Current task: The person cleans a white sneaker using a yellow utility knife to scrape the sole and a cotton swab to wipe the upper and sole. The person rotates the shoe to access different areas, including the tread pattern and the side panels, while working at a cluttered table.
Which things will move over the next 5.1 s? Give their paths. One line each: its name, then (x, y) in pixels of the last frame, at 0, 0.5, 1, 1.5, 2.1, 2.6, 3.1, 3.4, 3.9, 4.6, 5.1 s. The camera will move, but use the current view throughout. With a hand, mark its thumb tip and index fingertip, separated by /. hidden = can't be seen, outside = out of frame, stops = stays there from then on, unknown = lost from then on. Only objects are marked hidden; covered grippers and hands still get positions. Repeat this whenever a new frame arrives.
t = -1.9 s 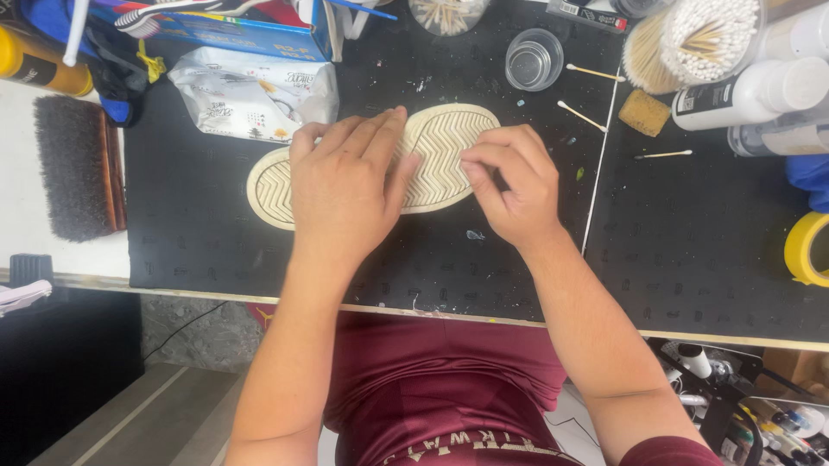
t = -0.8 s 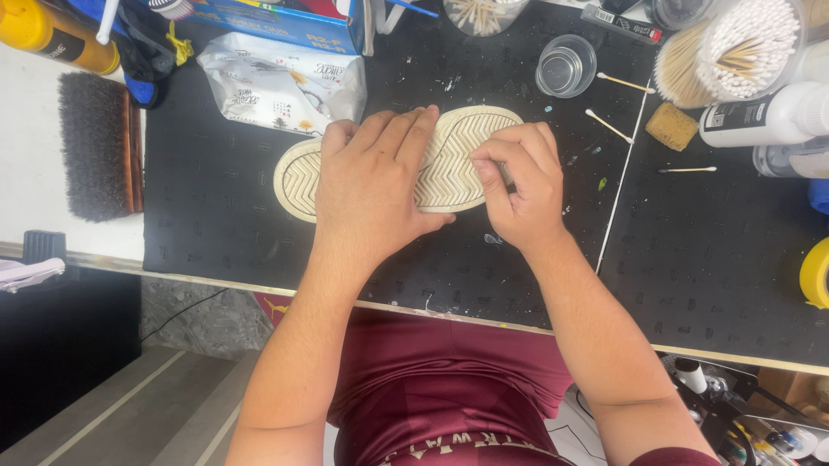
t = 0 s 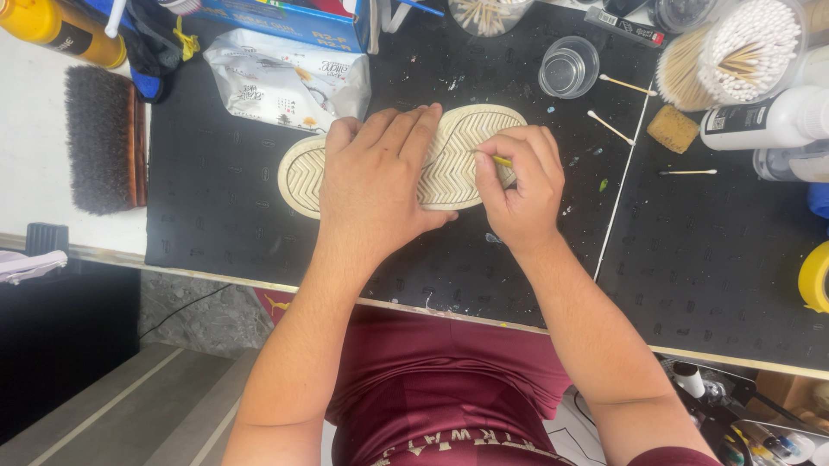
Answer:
white sneaker: (403, 163) (403, 162) (402, 162) (402, 162) (403, 162) (404, 162) (404, 160) (405, 159) (409, 163) (403, 166) (424, 180)
left hand: (447, 217)/(433, 103) (447, 216)/(434, 101) (447, 219)/(432, 101) (446, 219)/(433, 103) (448, 219)/(434, 102) (447, 221)/(435, 102) (450, 222)/(436, 101) (451, 222)/(437, 102) (451, 219)/(454, 101) (381, 228)/(276, 118) (355, 206)/(336, 158)
right hand: (480, 153)/(486, 149) (481, 152)/(486, 150) (476, 159)/(480, 155) (477, 157)/(481, 153) (476, 154)/(480, 151) (472, 169)/(475, 165) (474, 176)/(472, 173) (472, 175)/(471, 172) (465, 222)/(465, 214) (549, 436)/(563, 422) (558, 284)/(560, 284)

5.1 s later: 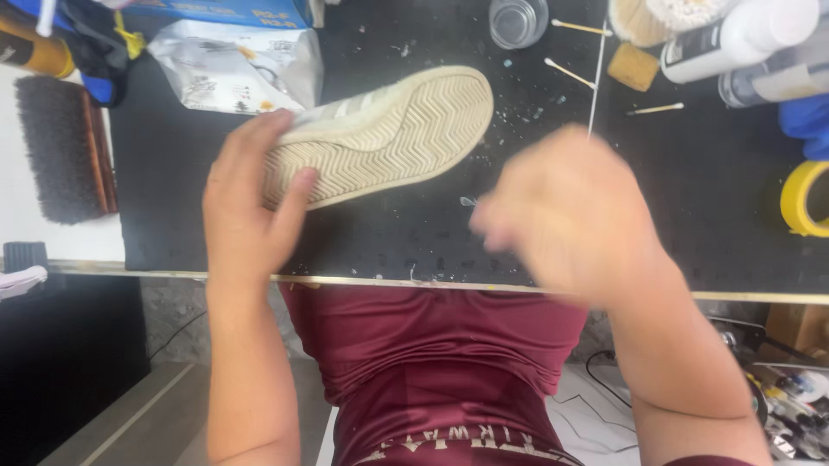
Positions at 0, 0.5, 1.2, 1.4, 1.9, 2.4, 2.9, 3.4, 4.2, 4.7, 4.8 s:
white sneaker: (376, 140) (367, 148) (370, 161) (366, 179) (348, 160) (374, 152) (385, 165) (384, 164) (360, 171) stops
left hand: (312, 176)/(282, 128) (438, 153)/(407, 65) (398, 179)/(362, 73) (393, 207)/(354, 127) (373, 206)/(343, 96) (386, 171)/(384, 90) (350, 163)/(392, 132) (363, 151)/(385, 89) (350, 121)/(363, 33) stops
right hand: (513, 212)/(513, 209) (516, 102)/(508, 99) (514, 117)/(517, 97) (501, 126)/(524, 86) (494, 120)/(514, 83) (455, 186)/(489, 81) (382, 218)/(420, 98) (422, 169)/(460, 84) (391, 205)/(415, 118) (382, 211)/(369, 150) (399, 168)/(392, 120)

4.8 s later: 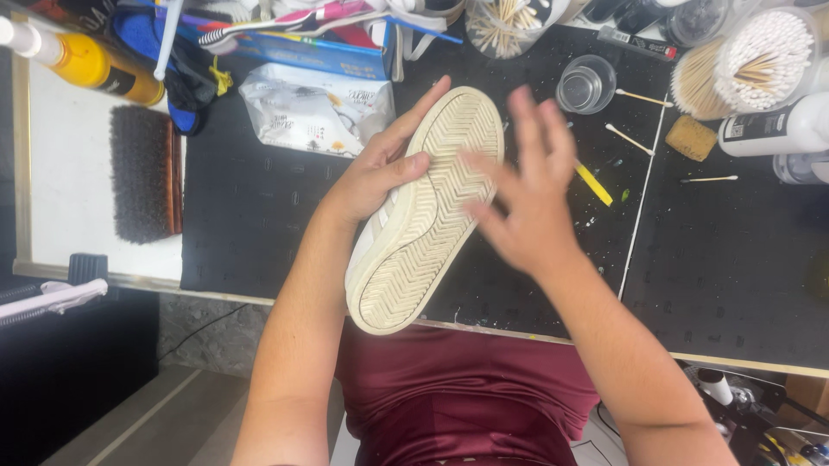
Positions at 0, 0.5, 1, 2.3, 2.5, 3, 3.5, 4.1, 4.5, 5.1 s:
white sneaker: (424, 207) (429, 210) (431, 207) (437, 218) (441, 217) (466, 210) (458, 204) (473, 186) (463, 208) (467, 186)
yellow utility knife: (592, 181) (585, 186) (555, 205) (546, 207) (544, 206) (567, 220) (599, 211) (555, 204) (523, 199) (530, 155)
left hand: (429, 162)/(446, 81) (452, 177)/(445, 83) (453, 167)/(450, 88) (445, 163)/(451, 112) (439, 183)/(435, 127) (436, 269)/(426, 179) (417, 229)/(441, 157) (474, 279)/(448, 230) (504, 205)/(423, 75) (496, 146)/(450, 69)
right hand: (458, 209)/(459, 163) (576, 199)/(589, 183) (538, 199)/(536, 188) (528, 201)/(530, 192) (535, 210)/(539, 193) (548, 218)/(549, 209) (590, 214)/(595, 205) (514, 203)/(511, 154) (504, 199)/(504, 151) (508, 165)/(501, 134)

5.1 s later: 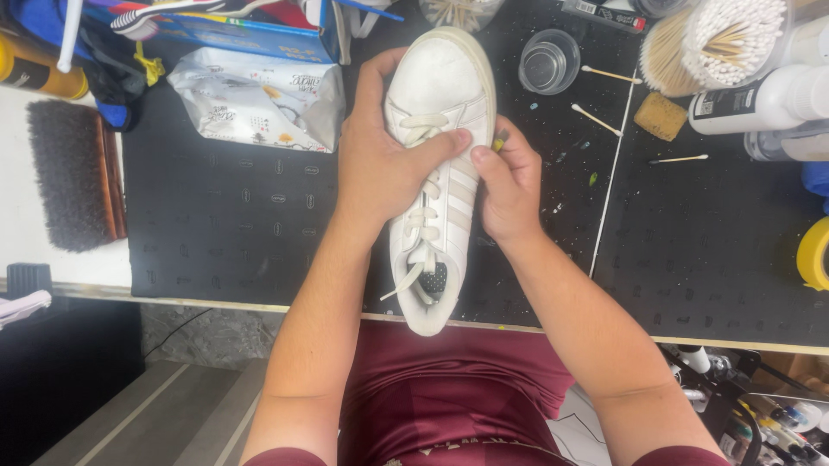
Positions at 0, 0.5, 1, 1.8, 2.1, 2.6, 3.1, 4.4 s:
white sneaker: (438, 179) (438, 179) (493, 177) (498, 179) (476, 184) (478, 185) (451, 200) (467, 184)
left hand: (463, 136)/(408, 55) (459, 133)/(413, 52) (454, 139)/(467, 67) (477, 148)/(473, 77) (442, 116)/(448, 93) (456, 124)/(447, 101) (428, 94)/(451, 76) (445, 133)/(438, 75)
right hand: (480, 153)/(471, 121) (472, 147)/(469, 119) (569, 122)/(541, 81) (584, 119)/(517, 83) (546, 120)/(523, 81) (547, 121)/(520, 86) (498, 133)/(496, 91) (521, 118)/(514, 90)

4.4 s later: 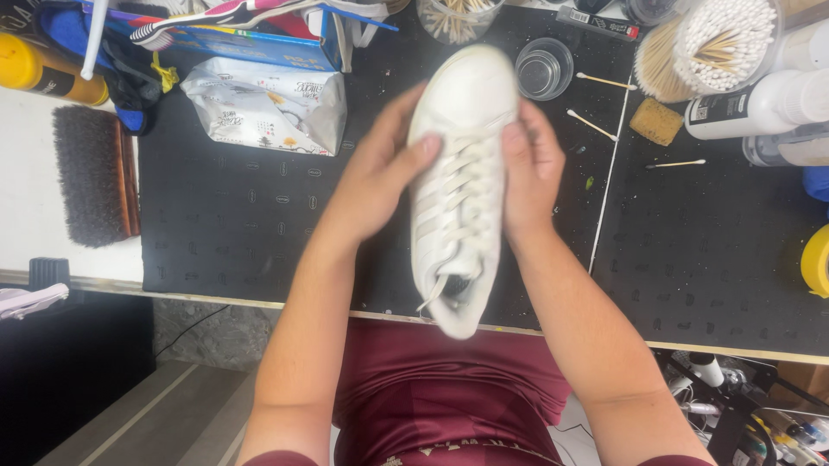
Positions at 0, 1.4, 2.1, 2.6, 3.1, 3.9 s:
white sneaker: (461, 190) (495, 177) (465, 181) (448, 177) (452, 153) (438, 185)
yellow utility knife: hidden hidden hidden (525, 151) (535, 137) (550, 222)
left hand: (436, 142)/(431, 87) (463, 227)/(449, 171) (433, 178)/(426, 134) (441, 213)/(396, 118) (443, 275)/(380, 153) (417, 244)/(389, 159)
right hand: (512, 126)/(507, 99) (563, 125)/(526, 95) (524, 150)/(513, 100) (494, 152)/(509, 100) (502, 123)/(515, 87) (470, 302)/(501, 245)

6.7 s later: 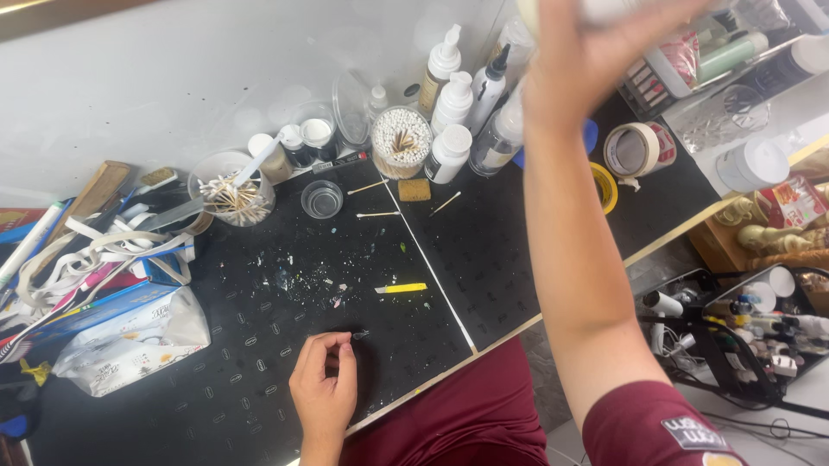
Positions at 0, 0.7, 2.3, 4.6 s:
white sneaker: (598, 10) (324, 311) (324, 303) hidden
left hand: (345, 345)/(345, 338) (314, 328)/(217, 286) (334, 327)/(225, 285) (406, 310)/(393, 292)
right hand: outside (413, 345)/(407, 282) (426, 347)/(397, 297) outside

